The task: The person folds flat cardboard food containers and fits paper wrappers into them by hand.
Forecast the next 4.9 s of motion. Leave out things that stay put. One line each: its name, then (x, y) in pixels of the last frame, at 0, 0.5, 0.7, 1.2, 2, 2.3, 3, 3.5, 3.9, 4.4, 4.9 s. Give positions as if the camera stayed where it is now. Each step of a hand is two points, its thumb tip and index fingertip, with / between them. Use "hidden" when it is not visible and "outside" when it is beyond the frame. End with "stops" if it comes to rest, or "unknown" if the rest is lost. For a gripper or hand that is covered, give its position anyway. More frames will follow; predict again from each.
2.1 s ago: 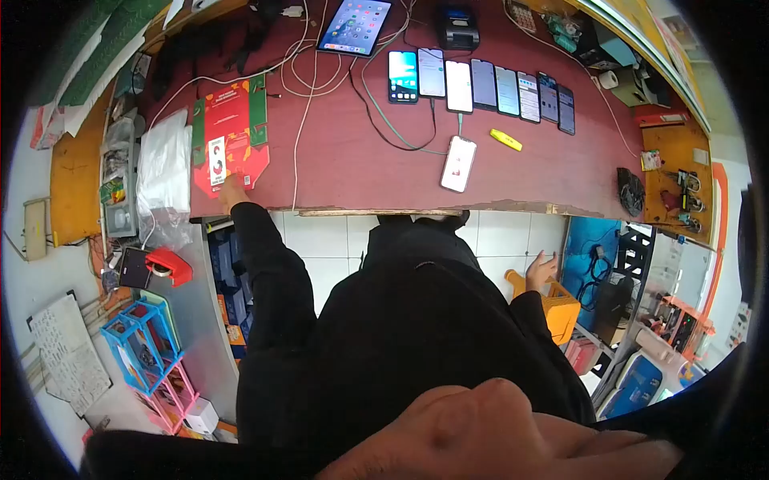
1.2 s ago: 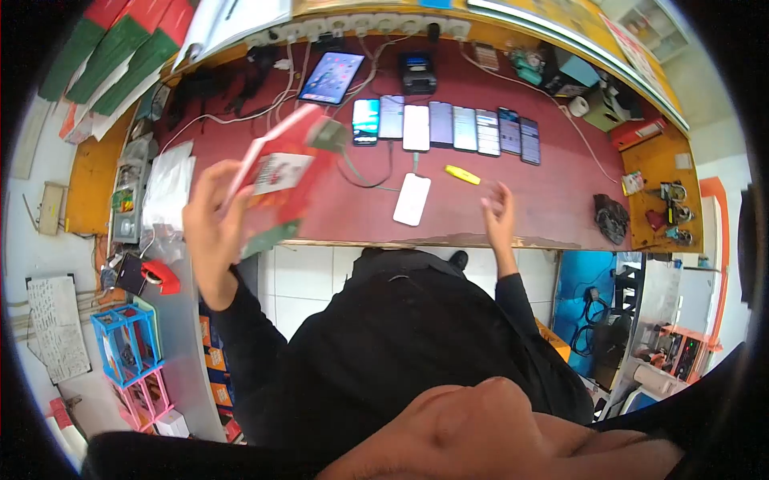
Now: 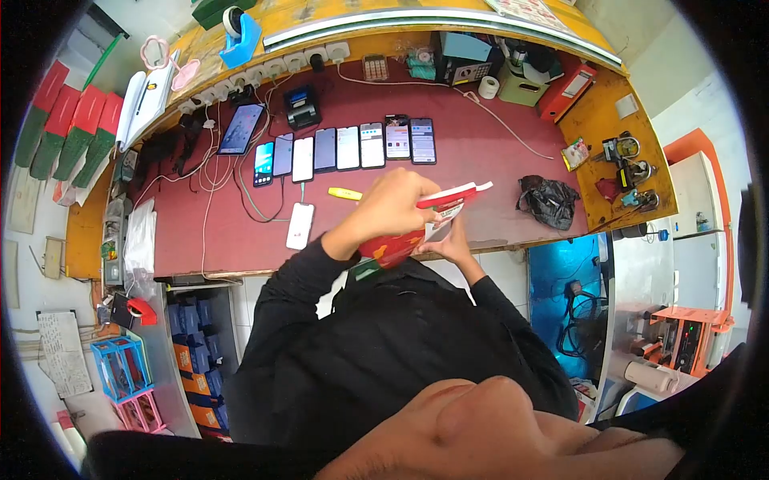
stack of flat red-and-green cardboard box blanks: (421, 226) (406, 175) (421, 227) (402, 117) (412, 152) (417, 165) (411, 155) (416, 145) (476, 104) (373, 90) (408, 72)
left hand: (434, 219)/(437, 203) (380, 90)/(376, 69) (166, 276)/(297, 120) (147, 265)/(287, 205) (422, 206)/(406, 178) (426, 217)/(413, 193) (391, 170)/(378, 145) (400, 180)/(372, 146) (427, 201)/(353, 125) (410, 165)/(400, 152) (424, 167)/(405, 147)
right hand: (417, 252)/(447, 197) (410, 204)/(436, 179) (437, 196)/(451, 181) (444, 212)/(460, 195) (444, 191)/(476, 162) (438, 219)/(452, 189) (438, 206)/(461, 166) (440, 183)/(457, 147) (512, 158)/(538, 128) (438, 192)/(489, 128) (437, 188)/(467, 136)

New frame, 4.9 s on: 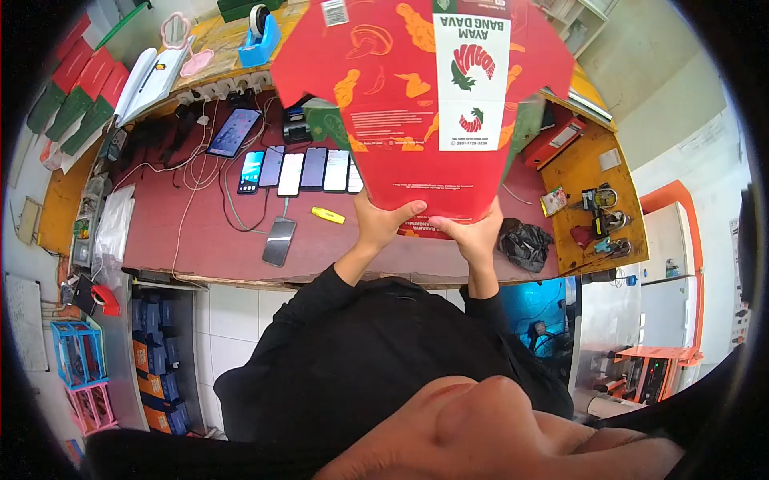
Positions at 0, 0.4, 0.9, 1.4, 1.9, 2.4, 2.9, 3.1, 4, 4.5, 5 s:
stack of flat red-and-green cardboard box blanks: (423, 108) (448, 114) (439, 320) (469, 340) (440, 327) (415, 329) (382, 318) (417, 256) stops
red-and-green cardboard food box: hidden hidden hidden hidden hidden hidden hidden hidden hidden (428, 261) (443, 257)
left hand: (423, 200)/(407, 178) (441, 200)/(428, 174) (378, 225)/(400, 243) (491, 311)/(466, 317) (331, 239)/(357, 266) (319, 250)/(348, 259) (314, 236)/(338, 232) (322, 211)/(342, 200) (421, 295)/(440, 257) (430, 264)/(429, 261) (434, 250)/(443, 255)
right hand: (431, 222)/(465, 177) (522, 196)/(528, 176) (557, 298)/(518, 293) (563, 314)/(524, 315) (543, 282)/(495, 290) (422, 197)/(429, 224) (351, 214)/(353, 233) (527, 158)/(518, 172) (501, 266)/(493, 276) (498, 267)/(491, 278) (476, 240)/(492, 203)

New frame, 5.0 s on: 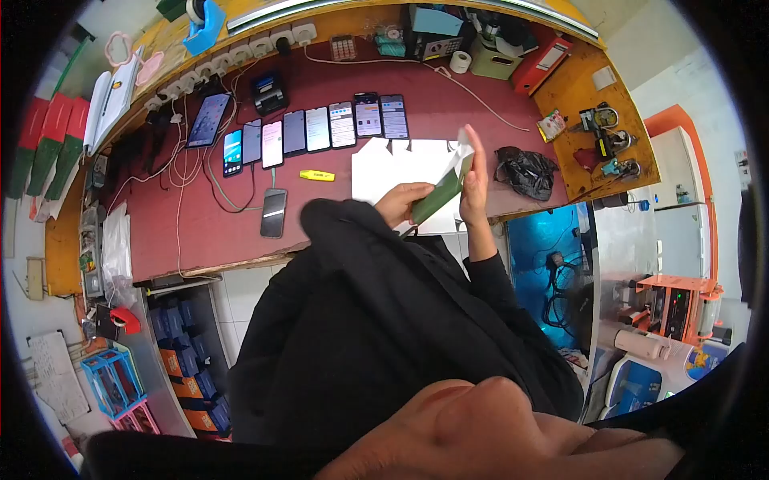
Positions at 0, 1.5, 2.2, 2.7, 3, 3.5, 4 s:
red-and-green cardboard food box: (437, 194) (355, 145) (369, 169) (350, 142) (352, 156) (346, 157) (343, 137)
left hand: (428, 189)/(439, 193) (359, 140)/(358, 150) (430, 212)/(432, 203) (380, 136)/(394, 133) (382, 140)/(386, 134) stops
right hand: (468, 170)/(480, 129) (386, 177)/(389, 157) (413, 147)/(403, 113) (425, 151)/(415, 140) (416, 169)/(411, 154) (409, 159)/(402, 148) (396, 154)/(393, 138)

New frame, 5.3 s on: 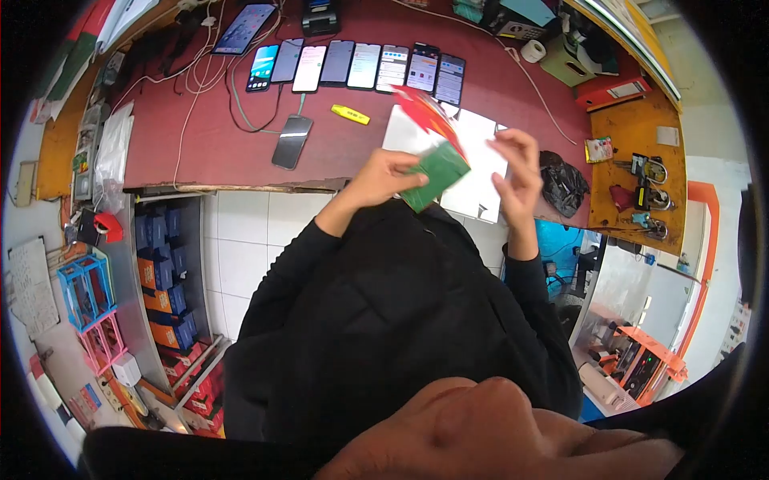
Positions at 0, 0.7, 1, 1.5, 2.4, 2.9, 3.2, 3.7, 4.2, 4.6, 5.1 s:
red-and-green cardboard food box: (433, 154) (347, 142) stops
red-and-green cardboard food box: hidden hidden hidden (485, 156) (508, 184) (487, 157) (488, 153) (492, 146) (491, 148) (498, 184) (466, 115)
left hand: (424, 179)/(429, 169) (441, 207)/(447, 184) (449, 221)/(463, 192) (480, 166)/(472, 163) (504, 161)/(512, 163) (496, 133)/(497, 127) (491, 127)/(499, 133) (486, 131)/(496, 139) (513, 201)/(514, 192) (512, 146)/(520, 140) (487, 112)/(511, 123)
right hand: (489, 175)/(489, 145) (503, 186)/(505, 173) (526, 204)/(527, 194) (558, 210)/(564, 200) (519, 191)/(537, 164) (497, 195)/(515, 173) (499, 183)/(510, 169) (498, 178)/(509, 165) (521, 165)/(557, 136) (551, 186)/(542, 162) (526, 189)/(533, 165)

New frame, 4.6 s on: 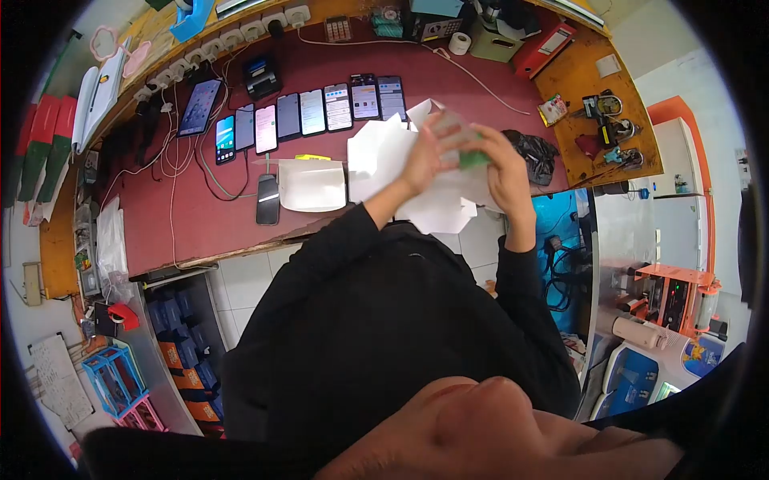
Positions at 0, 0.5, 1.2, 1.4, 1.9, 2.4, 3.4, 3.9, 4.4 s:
red-and-green cardboard food box: (312, 184) (312, 184) (312, 184) (312, 184) (312, 184) (312, 184) (285, 198) (345, 154) (361, 182)
red-and-green cardboard food box: (447, 174) (393, 124) (402, 102) (437, 145) (435, 201) (437, 170) (322, 147) (411, 126) (413, 161)
left hand: (446, 135)/(455, 127) (413, 114)/(439, 115) (440, 137)/(453, 132) (424, 159)/(435, 164) (428, 215)/(433, 221) (438, 190)/(437, 188) (271, 219)/(233, 209) (370, 199)/(311, 135) (385, 224)/(341, 150)
right hand: (496, 157)/(477, 138) (465, 166)/(463, 143) (446, 147)/(453, 116) (501, 151)/(483, 132) (445, 188)/(451, 174) (441, 180)/(451, 141) (341, 164)/(340, 166) (401, 132)/(391, 138) (431, 126)/(443, 139)

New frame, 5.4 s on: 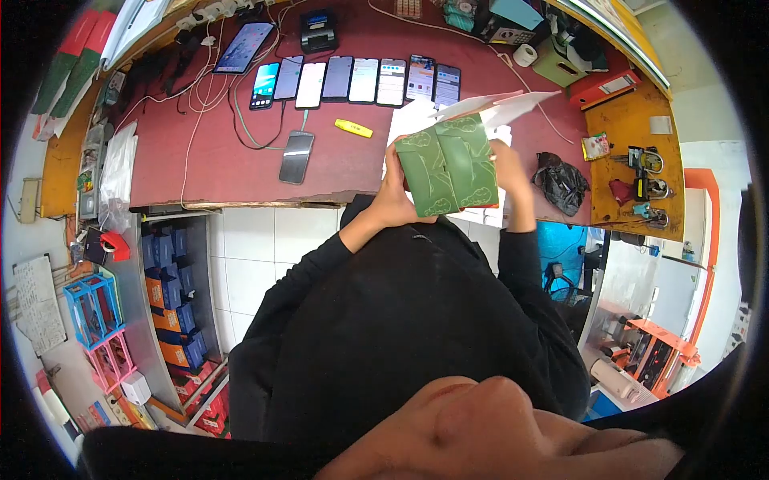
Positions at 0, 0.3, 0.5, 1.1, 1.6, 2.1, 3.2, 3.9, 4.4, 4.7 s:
red-and-green cardboard food box: (424, 172) (437, 171) (431, 171) (437, 174) (439, 165) (430, 156) (328, 152) stops
red-and-green cardboard food box: (469, 156) (475, 159) (471, 161) (459, 165) (447, 122) (435, 121) (329, 149) stops
left hand: (440, 217)/(414, 139) (448, 207)/(423, 133) (444, 206)/(416, 134) (446, 210)/(430, 137) (413, 172)/(421, 144) (399, 163)/(411, 142) (455, 217)/(470, 182) (489, 169)/(491, 179) (491, 176)/(494, 177) (495, 171)/(499, 173)
right hand: (480, 148)/(483, 143) (473, 141)/(468, 137) (469, 141)/(467, 134) (467, 136)/(460, 152) (533, 151)/(502, 136) (519, 150)/(489, 131) (536, 167)/(545, 160) (546, 173)/(530, 139) (512, 169)/(515, 160) (515, 171)/(511, 154)

